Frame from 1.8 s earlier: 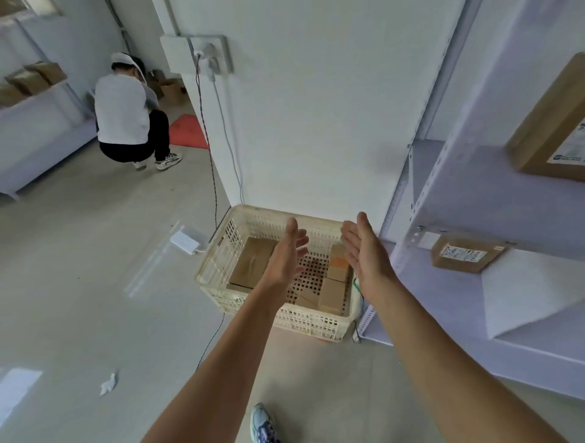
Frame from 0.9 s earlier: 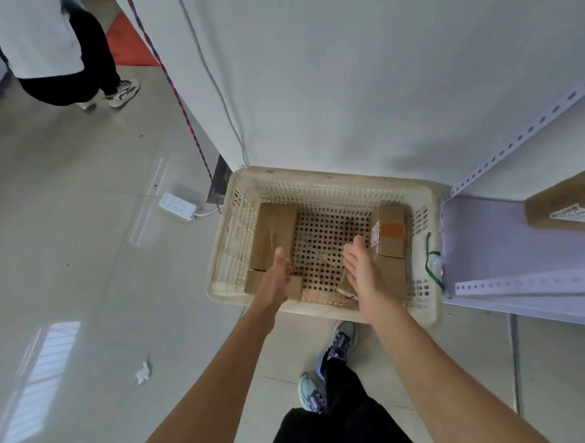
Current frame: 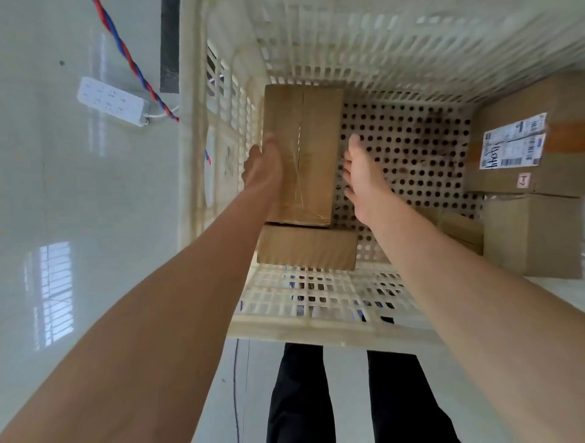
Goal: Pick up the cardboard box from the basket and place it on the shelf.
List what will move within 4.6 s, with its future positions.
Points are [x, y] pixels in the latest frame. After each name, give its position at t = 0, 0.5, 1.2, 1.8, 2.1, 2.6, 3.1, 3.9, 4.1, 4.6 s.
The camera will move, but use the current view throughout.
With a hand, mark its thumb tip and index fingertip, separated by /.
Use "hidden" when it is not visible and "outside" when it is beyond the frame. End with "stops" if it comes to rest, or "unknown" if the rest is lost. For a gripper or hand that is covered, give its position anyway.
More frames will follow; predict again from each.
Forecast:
large taped cardboard box: [302, 155] [303, 152] [419, 105] hidden hidden hidden hidden hidden hidden hidden
left hand: [264, 131]/[258, 145] [260, 117]/[264, 146] [173, 39]/[286, 73] unknown
right hand: [352, 136]/[348, 154] [354, 123]/[351, 146] outside/[561, 62] unknown

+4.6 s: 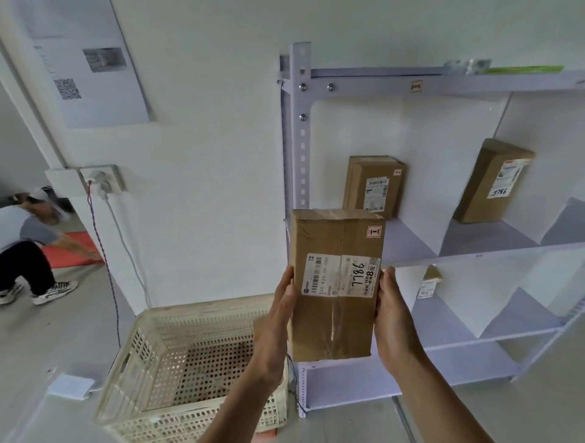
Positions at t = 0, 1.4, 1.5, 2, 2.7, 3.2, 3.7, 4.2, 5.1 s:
large taped cardboard box: [335, 284] [338, 229] [336, 227] [323, 207] [317, 190] [315, 192] [319, 188] [318, 188] [322, 184]
left hand: [297, 284]/[298, 260] [348, 220]/[335, 210] [349, 218]/[338, 208] [331, 193]/[320, 188] [321, 178]/[311, 175] [318, 181]/[308, 180] [319, 141]/[314, 166] [318, 140]/[322, 162] [321, 140]/[310, 170]
right hand: [386, 272]/[357, 268] [391, 212]/[375, 211] [387, 211]/[370, 209] [360, 188]/[352, 187] [338, 173]/[338, 174] [335, 175]/[340, 175] [340, 139]/[342, 159] [340, 143]/[336, 159] [358, 142]/[342, 159]

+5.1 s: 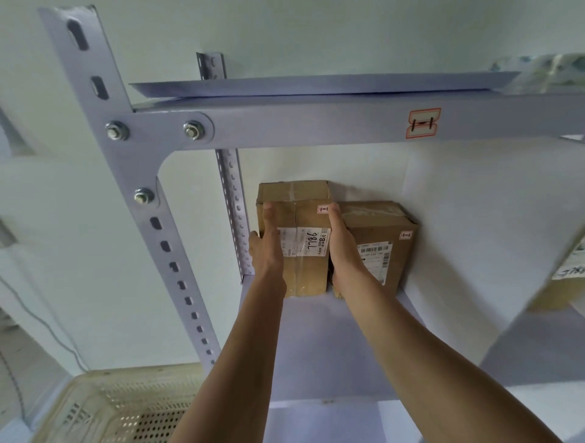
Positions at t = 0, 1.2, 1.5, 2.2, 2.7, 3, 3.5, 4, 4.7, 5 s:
small cardboard box with bold black writing: hidden outside outside outside outside outside [130, 417] [75, 402] [33, 414] [35, 437]
left hand: [264, 196]/[267, 226] outside outside outside outside outside [90, 406]/[127, 406] [29, 394]/[78, 392] outside/[35, 389] outside/[46, 400]
right hand: [332, 196]/[316, 211] [183, 434]/[188, 423] [139, 415]/[160, 414] outside outside [216, 440]/outside [163, 394]/[155, 397] [120, 383]/[105, 388] [88, 394]/[90, 387] [71, 416]/[114, 398]

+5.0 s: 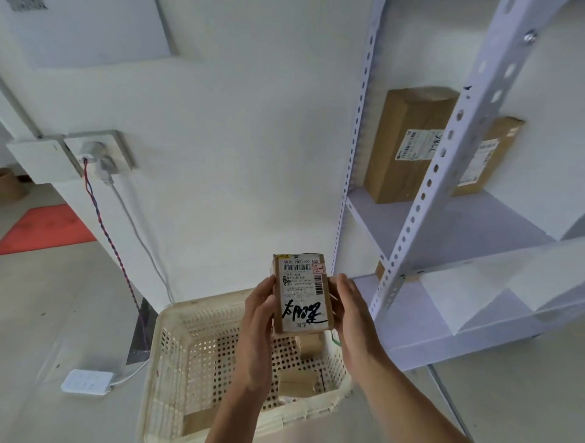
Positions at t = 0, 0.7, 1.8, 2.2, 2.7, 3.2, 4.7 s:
small cardboard box with bold black writing: [303, 293] [500, 384] [416, 311] [397, 322] [396, 326] [391, 315] [365, 275]
left hand: [273, 298]/[281, 275] [524, 401]/[463, 343] [418, 320]/[396, 305] [396, 330]/[385, 314] [392, 335]/[387, 320] [391, 320]/[387, 309] [363, 285]/[362, 273]
right hand: [339, 270]/[322, 273] [523, 350]/[484, 352] [437, 302]/[420, 302] [413, 312]/[399, 313] [413, 320]/[398, 316] [402, 311]/[393, 305] [368, 280]/[370, 270]

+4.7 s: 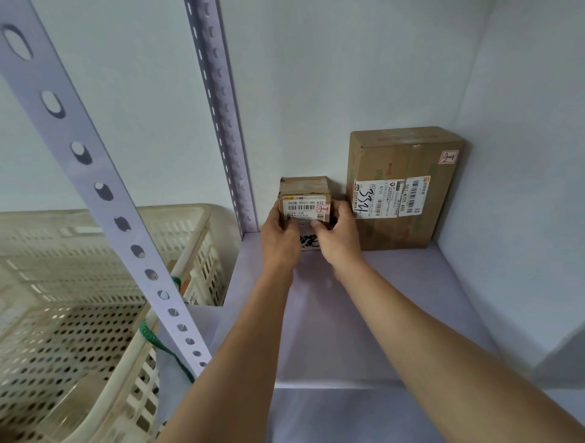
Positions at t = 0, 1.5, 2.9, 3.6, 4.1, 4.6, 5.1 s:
small flat cardboard box with blue-marked label: [73, 406] [73, 406] [73, 406] [73, 406] [73, 406] [53, 347] outside
left hand: [292, 227]/[296, 203] [294, 167]/[288, 202] unknown
right hand: [313, 223]/[320, 206] [335, 184]/[312, 197] outside [50, 295]/[85, 327] [145, 352]/[169, 384] [122, 301]/[137, 339] outside

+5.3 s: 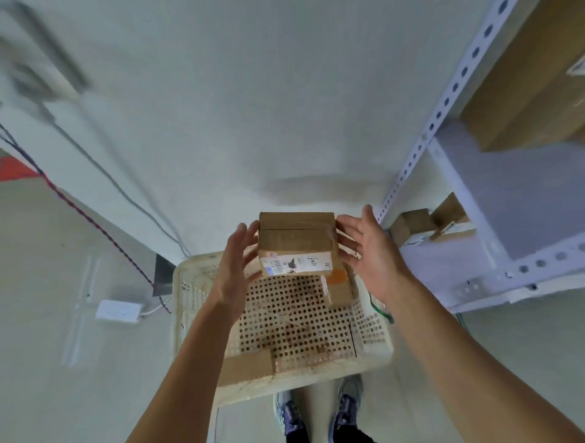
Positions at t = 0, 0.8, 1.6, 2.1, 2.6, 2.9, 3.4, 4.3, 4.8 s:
small flat cardboard box with blue-marked label: [297, 243] [324, 225] [363, 264] outside hidden hidden hidden outside outside
left hand: [243, 223]/[262, 219] [202, 192]/[260, 177] [247, 238]/[245, 188] outside/[376, 325] unknown
right hand: [364, 208]/[336, 218] [431, 140]/[373, 160] [470, 229]/[410, 239] outside/[476, 382] outside unknown

